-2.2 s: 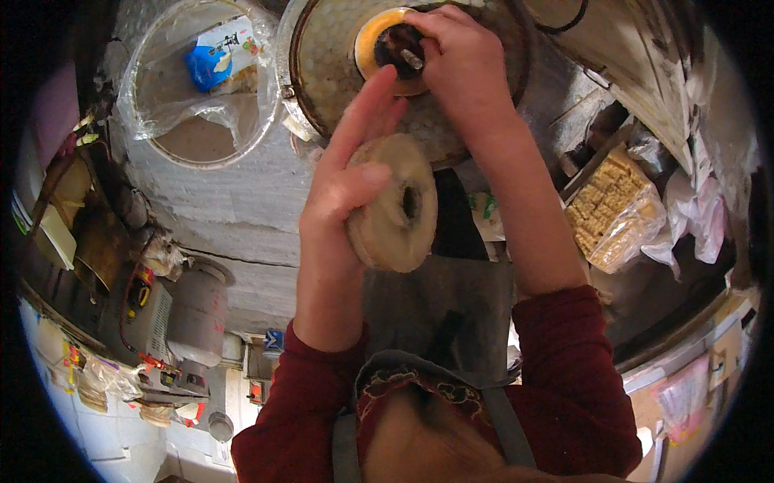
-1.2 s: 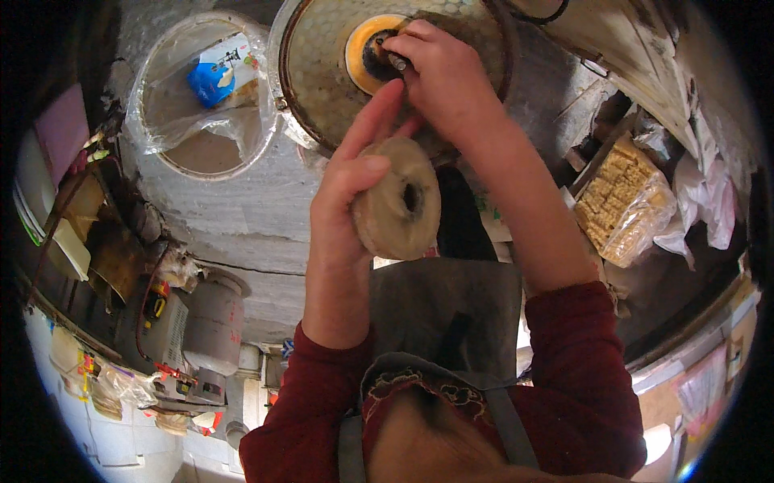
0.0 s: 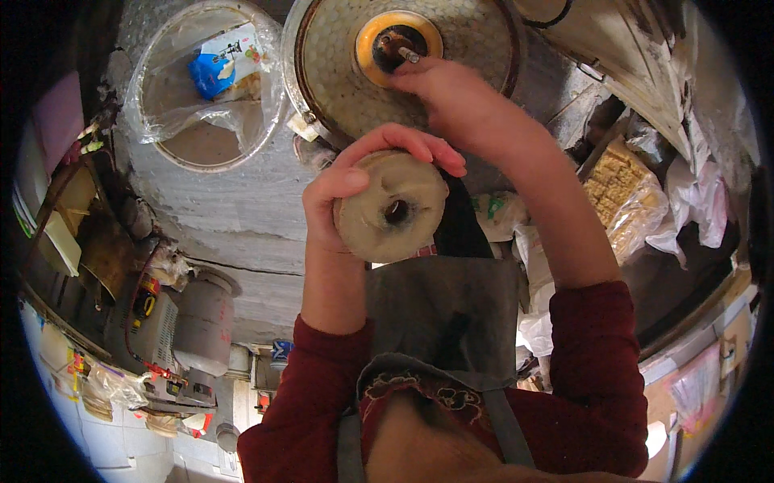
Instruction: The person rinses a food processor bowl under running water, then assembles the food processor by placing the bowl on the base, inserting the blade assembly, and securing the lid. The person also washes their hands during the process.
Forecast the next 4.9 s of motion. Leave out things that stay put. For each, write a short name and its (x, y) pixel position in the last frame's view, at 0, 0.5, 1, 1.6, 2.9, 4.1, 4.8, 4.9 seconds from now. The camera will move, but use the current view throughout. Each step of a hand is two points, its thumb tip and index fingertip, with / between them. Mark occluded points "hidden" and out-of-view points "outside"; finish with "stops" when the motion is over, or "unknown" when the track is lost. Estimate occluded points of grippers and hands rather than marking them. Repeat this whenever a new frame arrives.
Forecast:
round beige grinding stone: (391, 206) (391, 202) (366, 207) (345, 194) (447, 62) (483, 44) (431, 63) (428, 65)
left hand: (351, 175)/(424, 158) (348, 168)/(426, 148) (304, 182)/(394, 144) (280, 161)/(363, 119) (326, 122)/(318, 147) (317, 57)/(281, 6) (332, 90)/(290, 37) (332, 91)/(291, 37)
right hand: (421, 101)/(389, 84) (435, 69)/(427, 58) (385, 116)/(372, 87) (399, 51)/(380, 20) (437, 107)/(463, 37) (534, 67)/(523, 25) (433, 92)/(463, 48) (434, 95)/(464, 54)

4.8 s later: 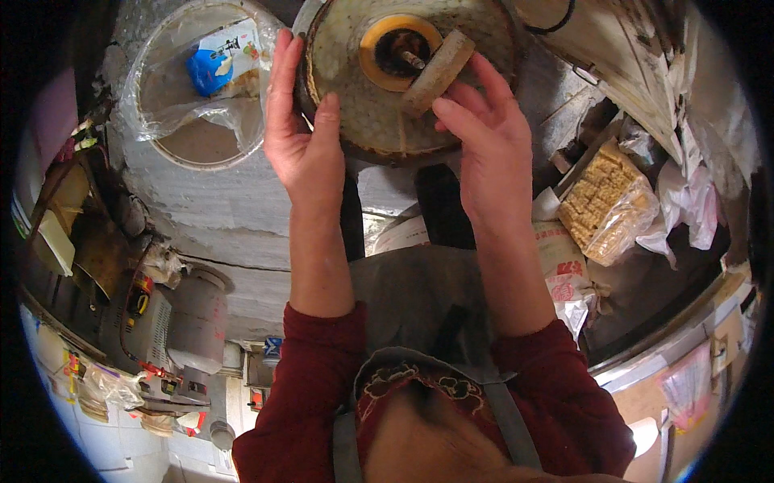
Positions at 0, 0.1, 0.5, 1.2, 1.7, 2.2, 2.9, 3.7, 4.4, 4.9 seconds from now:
round beige grinding stone: (437, 72) (434, 74) (424, 63) (395, 55) (401, 55) (404, 59) (396, 58) stops
left hand: (336, 96)/(295, 41) (335, 97)/(296, 41) (332, 95)/(297, 40) (331, 97)/(296, 41) (330, 99)/(291, 48) (333, 99)/(291, 49) (348, 125)/(291, 72) (327, 96)/(285, 53) unknown
right hand: (440, 104)/(468, 58) (441, 108)/(469, 63) (443, 105)/(471, 61) (398, 93)/(404, 19) (380, 80)/(430, 15) (394, 88)/(437, 21) (416, 95)/(394, 27) unknown

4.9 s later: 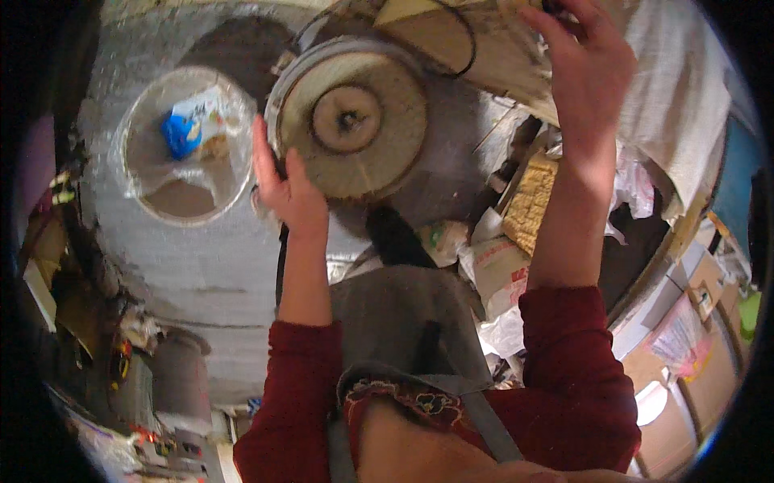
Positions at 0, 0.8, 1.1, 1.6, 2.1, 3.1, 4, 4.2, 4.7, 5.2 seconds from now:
beige feed screw with dark nut: (547, 10) (351, 121) (352, 121) (347, 121) (347, 120) stops
right hand: (525, 16)/outside (359, 134)/(349, 108) (373, 129)/(366, 112) (363, 132)/(361, 118) (361, 136)/(360, 120) (352, 125)/(371, 114) (356, 130)/(376, 118) (349, 126)/(370, 115) (354, 128)/(374, 119) (355, 128)/(374, 119)

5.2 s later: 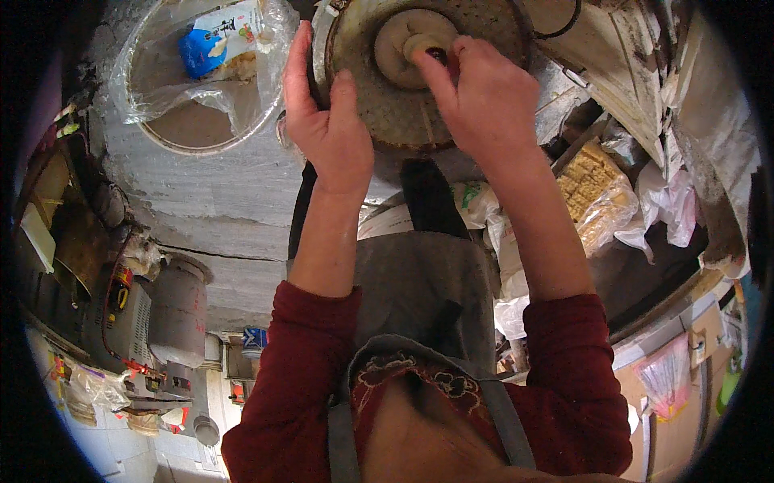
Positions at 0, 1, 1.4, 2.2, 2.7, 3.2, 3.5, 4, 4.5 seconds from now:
round mesh filter basket: (426, 63) (426, 63) (426, 63) (424, 60) (407, 59) (420, 58) (442, 58) (431, 58) (419, 57)
flat metal wrench: hidden hidden hidden (463, 86) (443, 84) (442, 81) (444, 84) (442, 87) (434, 85)
right hand: (427, 65)/(453, 59) (414, 67)/(438, 68) (674, 19)/(682, 29) (482, 112)/(482, 108) (464, 103)/(465, 100) (463, 103)/(464, 102) (462, 102)/(463, 103) (461, 105)/(462, 104) (447, 104)/(447, 93)

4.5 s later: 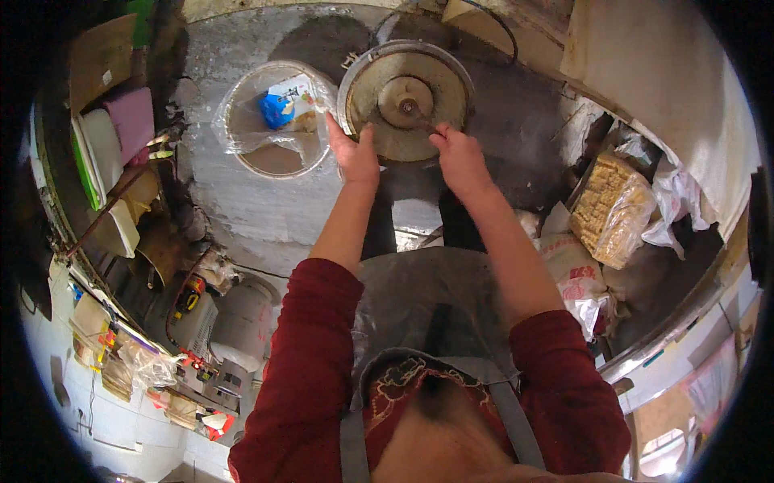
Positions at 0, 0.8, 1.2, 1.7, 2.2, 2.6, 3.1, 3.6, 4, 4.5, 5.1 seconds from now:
left hand: (364, 119)/(324, 108) (363, 98)/(340, 89) (366, 94)/(346, 90) (313, 253)/(297, 243) (397, 348)/(392, 344) (411, 331)/(409, 326) (348, 359)/(349, 352) (422, 333)/(427, 328) (385, 357)/(386, 353) (347, 399)/(347, 396) (321, 406)/(322, 402)
right hand: (434, 135)/(436, 127) (430, 139)/(431, 153) (407, 147)/(402, 165) (468, 80)/(473, 83) (513, 48)/(513, 30) (538, 135)/(543, 128) (381, 121)/(387, 111) (208, 268)/(210, 262) (244, 354)/(244, 349) (253, 396)/(254, 394) (246, 407)/(246, 405)

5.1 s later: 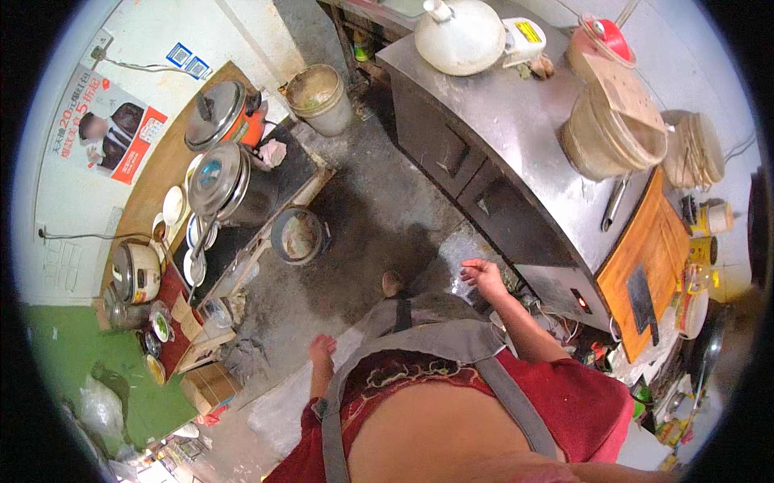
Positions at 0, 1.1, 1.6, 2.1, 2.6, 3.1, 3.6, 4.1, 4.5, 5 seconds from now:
left hand: (323, 336)/(324, 333) (364, 28)/(370, 27) (365, 4)/(371, 4) outside outside outside outside (416, 1)/(418, 2) (420, 13)/(426, 13) (433, 21)/(441, 25)
right hand: (465, 269)/(461, 265) (391, 39)/(391, 36) (403, 7)/(403, 5) outside outside outside outside outside (395, 19)/(401, 14) (442, 77)/(460, 82)

